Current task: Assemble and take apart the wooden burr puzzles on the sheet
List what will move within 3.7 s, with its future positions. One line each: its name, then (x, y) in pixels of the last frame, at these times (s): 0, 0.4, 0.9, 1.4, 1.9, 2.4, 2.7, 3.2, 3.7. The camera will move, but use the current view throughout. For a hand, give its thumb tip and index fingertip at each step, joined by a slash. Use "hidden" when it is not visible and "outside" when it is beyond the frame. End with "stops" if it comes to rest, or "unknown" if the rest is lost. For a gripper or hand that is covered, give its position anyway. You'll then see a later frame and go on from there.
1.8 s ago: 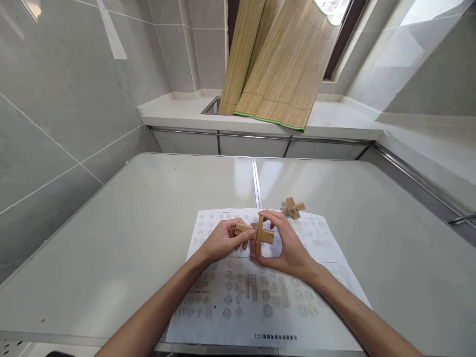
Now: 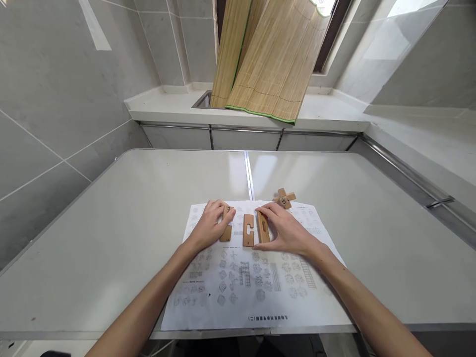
wooden puzzle slat with side notch: (248, 230) (247, 228) (239, 228) (225, 219) (210, 211) (202, 209) stops
wooden puzzle slat with closed slot: (263, 227) (259, 228) (248, 227) (233, 217) (214, 206) (210, 203) stops
notched wooden puzzle slat with logo: (226, 225) (229, 225) (231, 233) (221, 226) (208, 220) (195, 215) stops
assembled wooden cross burr puzzle: (284, 198) (284, 198) (284, 198) (284, 198) (284, 198) (284, 198) (284, 198) (284, 197) (266, 200)
left hand: (234, 210)/(229, 223) (235, 216)/(228, 219) (248, 248)/(249, 211) (240, 227)/(238, 204) (223, 209)/(213, 189) (243, 231)/(246, 234) (241, 231)/(246, 233) (241, 230)/(246, 233) (244, 220)/(243, 217)
right hand: (256, 248)/(253, 212) (252, 249)/(248, 210) (248, 247)/(246, 206) (254, 225)/(251, 206) (257, 221)/(253, 216) (263, 207)/(259, 215) (277, 194)/(270, 202) (286, 191)/(277, 198) (268, 207)/(275, 225)

